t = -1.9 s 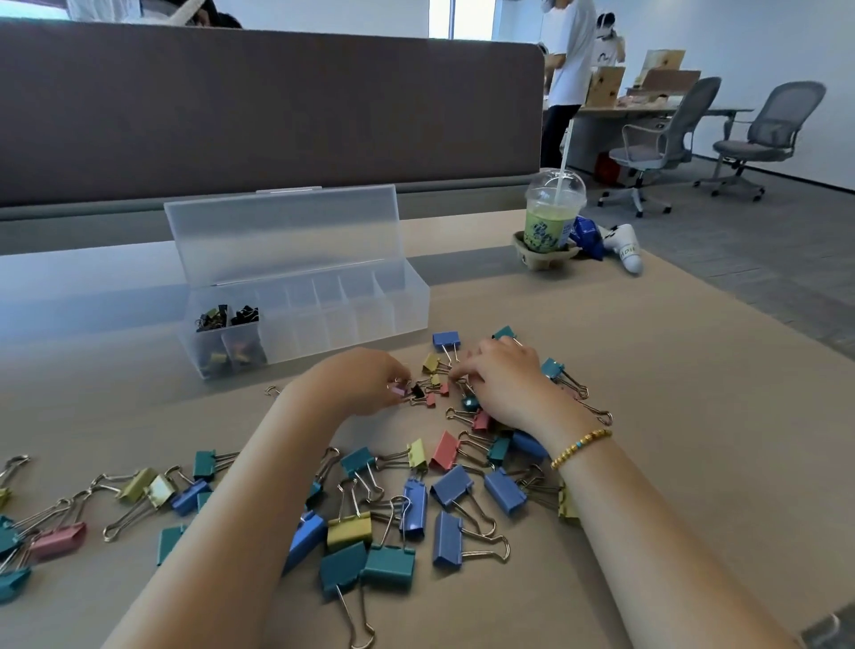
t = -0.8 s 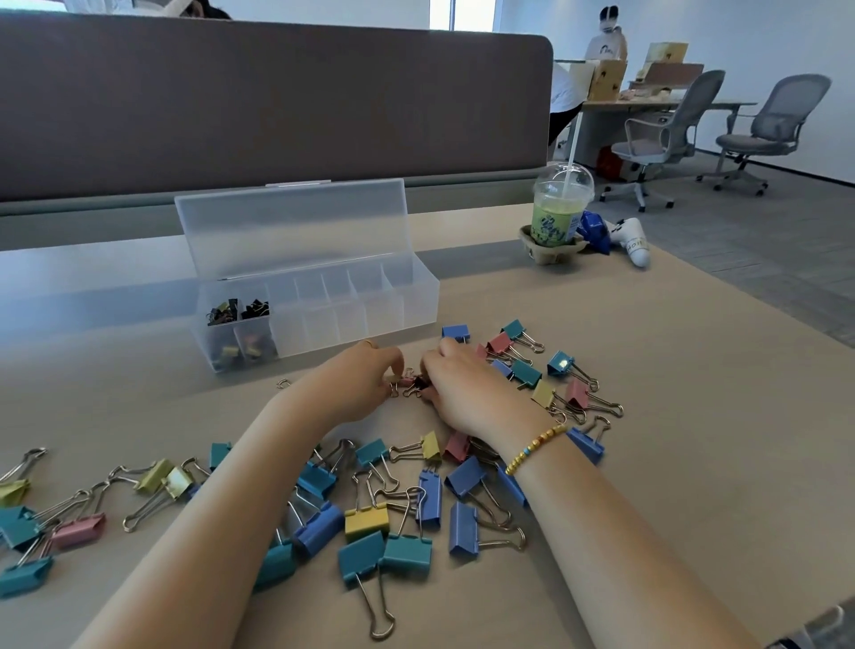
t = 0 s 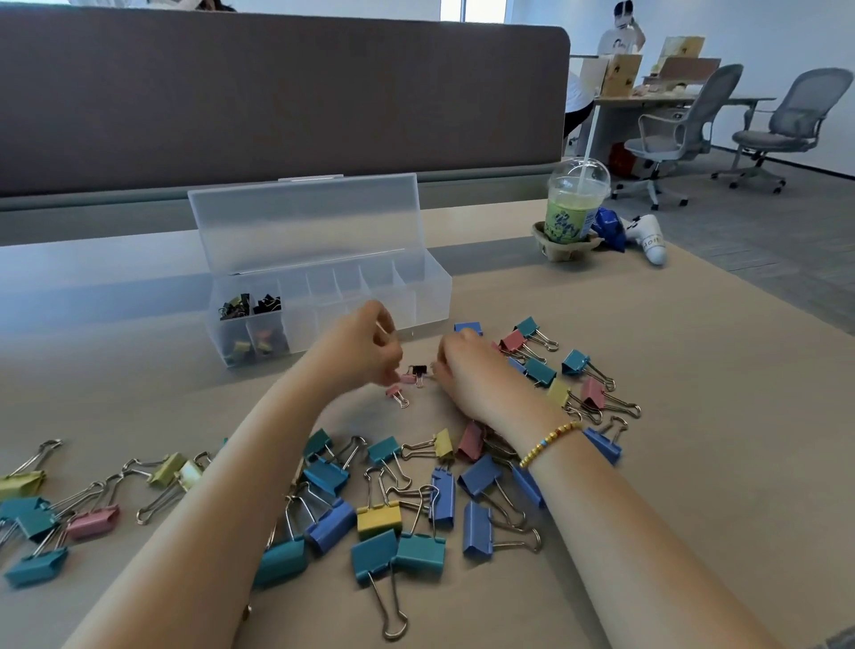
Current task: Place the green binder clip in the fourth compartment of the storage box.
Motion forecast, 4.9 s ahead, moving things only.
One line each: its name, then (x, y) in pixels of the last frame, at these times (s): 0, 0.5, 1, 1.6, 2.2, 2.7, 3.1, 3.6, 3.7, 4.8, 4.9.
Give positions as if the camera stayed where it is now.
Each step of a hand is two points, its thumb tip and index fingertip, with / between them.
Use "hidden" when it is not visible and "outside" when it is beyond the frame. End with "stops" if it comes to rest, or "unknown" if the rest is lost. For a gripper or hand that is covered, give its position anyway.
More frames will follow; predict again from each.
left hand: (398, 341)/(396, 334) (386, 314)/(393, 324) (409, 391)/(392, 384) (382, 311)/(381, 330) (425, 365)/(393, 353) (415, 351)/(399, 363) (391, 307)/(394, 321) (430, 364)/(416, 345) (427, 361)/(414, 341) (198, 261)/(216, 259) (194, 254)/(215, 255)
right hand: (440, 363)/(440, 355) (430, 397)/(428, 371) (426, 371)/(432, 360) (453, 337)/(465, 354) (467, 380)/(464, 366) (477, 327)/(470, 330) (463, 323)/(455, 335) (453, 373)/(452, 363) (449, 373)/(456, 364) (275, 254)/(258, 261) (267, 247)/(249, 260)

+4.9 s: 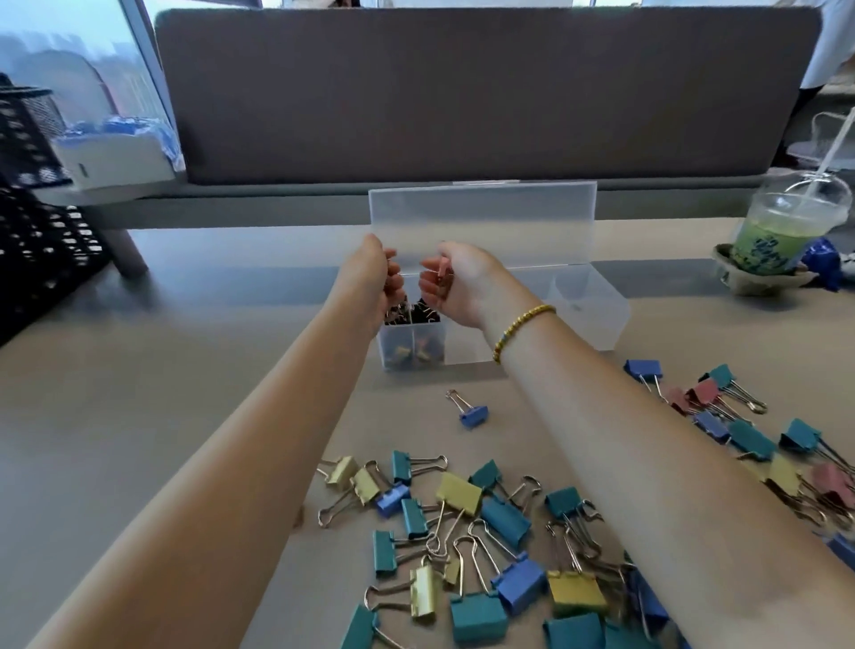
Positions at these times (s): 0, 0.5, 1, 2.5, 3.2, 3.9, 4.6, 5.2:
teal green binder clip: (228, 486) (228, 486) (228, 486) (228, 486) (228, 486) (228, 486) (228, 486) (243, 471)
left hand: (374, 254)/(395, 258) (406, 272)/(414, 256) (414, 281)/(433, 285) (390, 293)/(413, 298) (394, 303)/(399, 310) (190, 394)/(223, 375) (229, 466)/(214, 469) (228, 460)/(219, 469)
right hand: (439, 253)/(424, 265) (450, 251)/(441, 266) (462, 266)/(438, 271) (454, 351)/(451, 345) (419, 292)/(415, 302) (328, 399)/(312, 390) (288, 488)/(279, 463) (284, 468)/(294, 460)

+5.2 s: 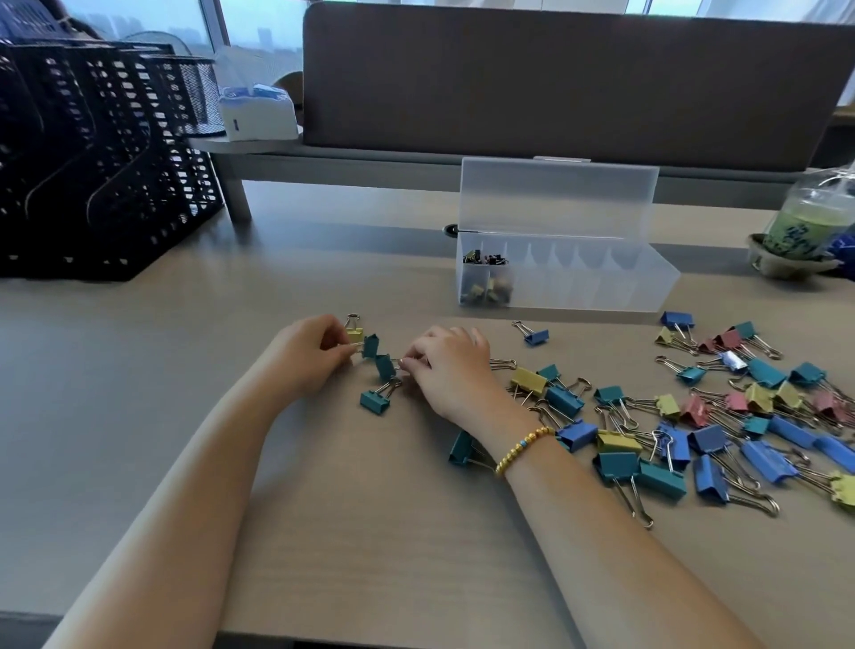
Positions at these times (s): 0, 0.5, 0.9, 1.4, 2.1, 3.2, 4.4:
pink binder clip: (410, 375) (410, 375) (422, 378) (410, 400) hidden (533, 243) (517, 267)
teal green binder clip: (374, 401) (374, 401) (381, 405) (363, 404) hidden (511, 229) (512, 223)
teal green binder clip: (385, 367) (457, 341) hidden hidden hidden hidden hidden
left hand: (353, 343)/(349, 346) (367, 331)/(367, 338) (408, 384)/(383, 381) (383, 373)/(366, 374) (377, 388)/(368, 384) (493, 208)/(498, 210) (496, 204)/(498, 208)
right hand: (400, 347)/(401, 350) (455, 308)/(447, 308) (422, 357)/(429, 353) (413, 383)/(398, 375) (405, 385)/(415, 386) (537, 226)/(532, 237) (530, 217)/(519, 229)

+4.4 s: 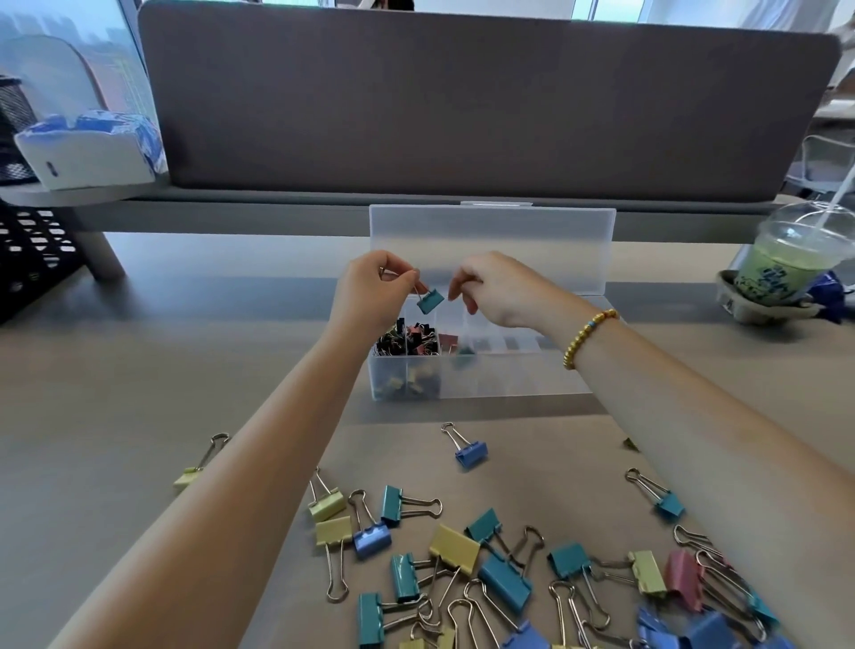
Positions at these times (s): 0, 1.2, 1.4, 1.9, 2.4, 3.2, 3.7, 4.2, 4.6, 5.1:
teal green binder clip: (430, 301) (430, 309) (430, 309) (430, 309) (432, 311) (450, 331) (449, 349) (449, 349) hidden hidden
teal green binder clip: hidden hidden hidden hidden hidden hidden (434, 279) (468, 331) (444, 343) hidden
left hand: (413, 267)/(414, 275) (411, 274)/(414, 282) (410, 274)/(413, 283) (410, 276)/(414, 283) (413, 277)/(417, 286) (402, 258)/(426, 275) (416, 272)/(421, 278) (390, 272)/(405, 276) (383, 311)/(394, 318) (368, 432)/(372, 435)
right hand: (459, 280)/(446, 296) (449, 353)/(450, 362) (451, 348)/(446, 358) (452, 339)/(458, 344) (442, 292)/(441, 306) (463, 308)/(462, 314) (451, 289)/(446, 305) (468, 336)/(476, 330) (463, 336)/(453, 343) (426, 367)/(401, 358)

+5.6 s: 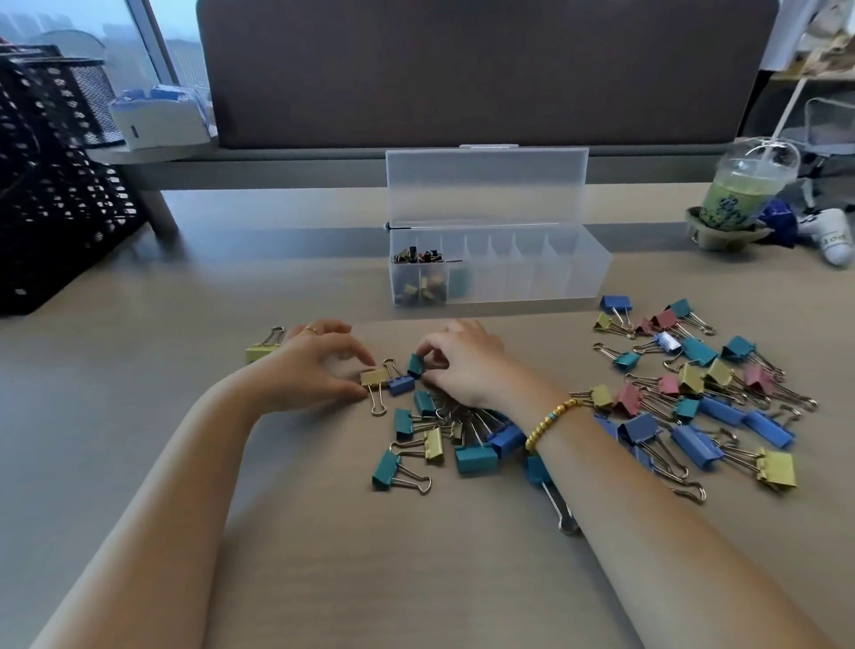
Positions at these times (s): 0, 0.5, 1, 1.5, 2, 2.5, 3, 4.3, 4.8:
yellow binder clip: (374, 377) (375, 371) (375, 354) hidden hidden hidden (407, 283) (433, 215) (428, 215)
teal green binder clip: (415, 365) (415, 362) (422, 353) hidden hidden hidden hidden (469, 243) (442, 263)
blue binder clip: (401, 385) (401, 385) (401, 385) (401, 385) (414, 358) (427, 331) (440, 305) (455, 260) (455, 260)
left hand: (372, 394)/(381, 365) (389, 391)/(359, 385) (361, 338)/(355, 340) (336, 312)/(325, 313) (371, 335)/(350, 338) (376, 362)/(367, 362) (411, 241)/(411, 265) (425, 193)/(426, 203) (416, 196)/(419, 208)
right hand: (417, 369)/(412, 344) (427, 361)/(434, 354) (424, 322)/(430, 328) (410, 331)/(416, 339) (401, 367)/(416, 355) (409, 375)/(414, 364) (444, 274)/(451, 281) (456, 209)/(458, 232) (457, 231)/(456, 247)

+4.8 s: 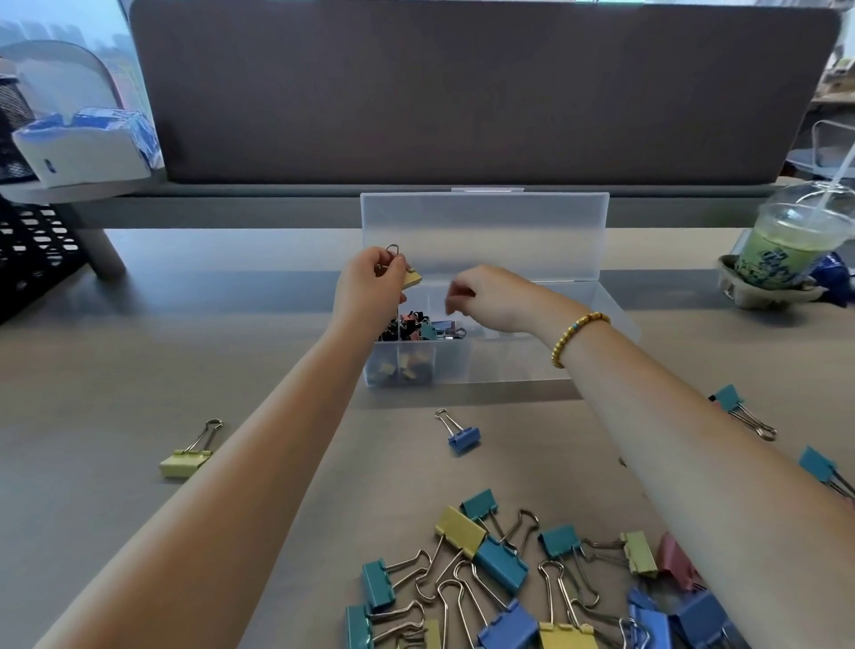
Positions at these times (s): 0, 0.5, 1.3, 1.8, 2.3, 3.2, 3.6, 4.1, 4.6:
yellow binder clip: (410, 277) (412, 283) (435, 299) (443, 310) (443, 325) hidden hidden hidden hidden
yellow binder clip: hidden hidden hidden hidden (435, 253) (439, 300) (441, 322) stops
teal green binder clip: (429, 331) (433, 297) (442, 330) (442, 330) hidden hidden hidden hidden hidden
teal green binder clip: (378, 585) (378, 585) (378, 585) (378, 585) (378, 585) (378, 585) (378, 585) (378, 585) (388, 546)
teal green binder clip: (358, 628) (358, 628) (358, 628) (358, 628) (358, 628) (358, 628) (358, 628) (358, 628) (337, 601)
left hand: (396, 251)/(400, 265) (397, 254)/(403, 268) (438, 277)/(418, 259) (405, 256)/(429, 272) (420, 256)/(420, 262) (404, 291)/(404, 305) (441, 389)/(448, 391) (391, 589)/(403, 505) (358, 583)/(360, 493)
right hand: (447, 293)/(446, 310) (448, 300)/(450, 305) (444, 261)/(436, 267) (431, 291)/(438, 291) (446, 258)/(437, 275) (447, 312)/(465, 315) (454, 353)/(462, 364) (469, 508)/(470, 481) (389, 551)/(386, 490)

